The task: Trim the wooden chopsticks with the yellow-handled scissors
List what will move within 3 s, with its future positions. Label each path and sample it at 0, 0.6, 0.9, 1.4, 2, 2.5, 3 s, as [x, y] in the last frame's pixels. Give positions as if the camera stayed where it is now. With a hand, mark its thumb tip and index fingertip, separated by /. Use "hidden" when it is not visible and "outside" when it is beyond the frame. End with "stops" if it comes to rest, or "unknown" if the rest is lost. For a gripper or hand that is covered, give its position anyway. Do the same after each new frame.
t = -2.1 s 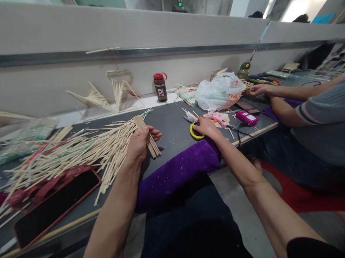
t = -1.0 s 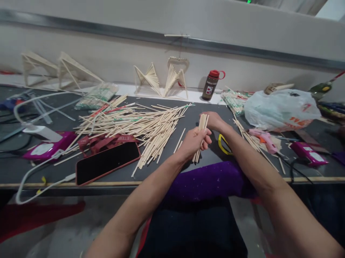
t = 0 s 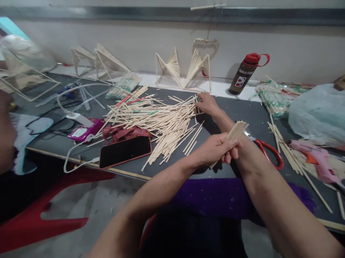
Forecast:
bundle of trimmed wooden chopsticks: [229, 142] [249, 157] [245, 146] [233, 144] [236, 146] [238, 147] [236, 144]
large pile of wooden chopsticks: [161, 121] [147, 118] [150, 120] [153, 119] [151, 118] [153, 117] [153, 114]
left hand: [239, 141]/[240, 148] [251, 169]/[248, 185] [246, 159]/[246, 174] [242, 150]/[244, 160] [241, 153]/[244, 164] [243, 155]/[246, 164] [242, 152]/[246, 164]
right hand: [198, 103]/[196, 96] [189, 150]/[181, 142] [182, 134]/[180, 134] [183, 128]/[177, 126] [204, 107]/[202, 104] [185, 109]/[181, 107] [200, 97]/[193, 92]

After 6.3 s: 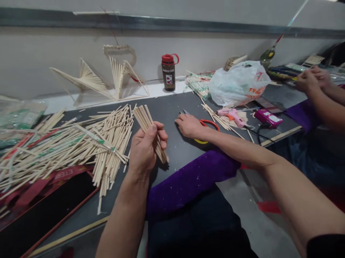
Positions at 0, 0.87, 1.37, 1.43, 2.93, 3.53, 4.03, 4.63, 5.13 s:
bundle of trimmed wooden chopsticks: [151, 133] [131, 129] [136, 131] [138, 131] [135, 141] [137, 141] [139, 148] [129, 185] [114, 188]
purple cloth: [191, 179] [191, 179] [191, 179] [198, 179] [278, 199] [195, 206] [278, 233] [192, 179] [174, 178]
left hand: [157, 122]/[162, 128] [129, 115]/[135, 121] [139, 118]/[145, 122] [141, 118]/[146, 122] [137, 125]/[144, 132] [137, 131]/[146, 135] [144, 133]/[149, 139] [141, 177]/[141, 178] [126, 167]/[128, 169]
right hand: [179, 127]/[177, 125] [167, 161]/[159, 161] [201, 156]/[204, 156] [204, 161]/[202, 156] [261, 189]/[269, 187] [192, 195]/[187, 193] [269, 203]/[256, 203] [199, 153]/[186, 149] [198, 159]/[194, 142]

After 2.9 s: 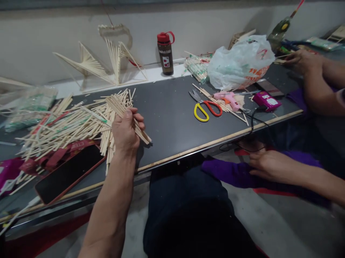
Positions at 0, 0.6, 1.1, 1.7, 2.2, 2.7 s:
bundle of trimmed wooden chopsticks: [129, 119] [131, 120] [132, 124] [124, 152] [112, 153] [84, 145]
purple cloth: [259, 174] [187, 179] [249, 195] [178, 147] [165, 149] [158, 146]
left hand: [129, 104]/[136, 111] [130, 111]/[139, 115] [135, 111]/[140, 117] [132, 146]/[134, 148] [120, 138]/[123, 141] [96, 135]/[105, 137]
right hand: [245, 166]/[253, 165] [184, 169]/[180, 168] [245, 174]/[234, 174] [177, 125]/[168, 123] [185, 136]/[183, 122] [195, 123]/[190, 125]

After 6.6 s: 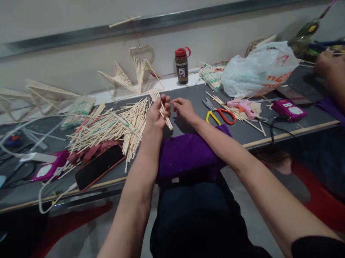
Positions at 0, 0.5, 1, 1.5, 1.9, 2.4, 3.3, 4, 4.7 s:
bundle of trimmed wooden chopsticks: [162, 110] [165, 117] [170, 110] [170, 111] [173, 106] [171, 107] stops
left hand: [160, 99]/[163, 98] [168, 107]/[171, 108] [175, 104]/[181, 108] [176, 106]/[181, 112] [175, 115]/[177, 114] stops
right hand: [174, 106]/[171, 107] [181, 109]/[179, 111] [164, 98]/[165, 100] [163, 104]/[167, 106] [165, 98]/[171, 102] [171, 109]/[173, 109] stops

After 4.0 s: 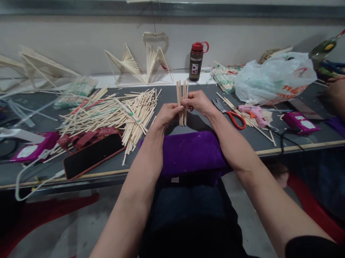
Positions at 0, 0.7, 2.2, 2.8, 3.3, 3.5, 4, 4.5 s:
right hand: [181, 102]/[183, 104] [182, 103]/[184, 104] [182, 101]/[182, 101] [182, 97]/[183, 99] [198, 95]/[196, 97] [224, 96]/[222, 97] [223, 100]/[222, 100] [226, 95]/[223, 93]

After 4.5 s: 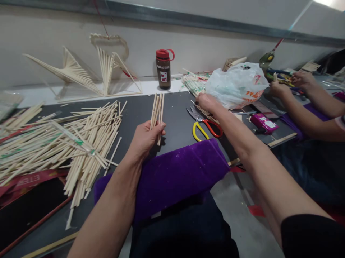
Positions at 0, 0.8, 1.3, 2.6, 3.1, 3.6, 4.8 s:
bundle of trimmed wooden chopsticks: [157, 118] [165, 122] [167, 122] [163, 119] [156, 117] [146, 115] [150, 116]
left hand: [166, 125]/[163, 128] [172, 129]/[171, 133] [173, 130]/[172, 136] [170, 126]/[170, 132] [166, 123]/[164, 126] [157, 119]/[155, 125] [159, 119]/[160, 126]

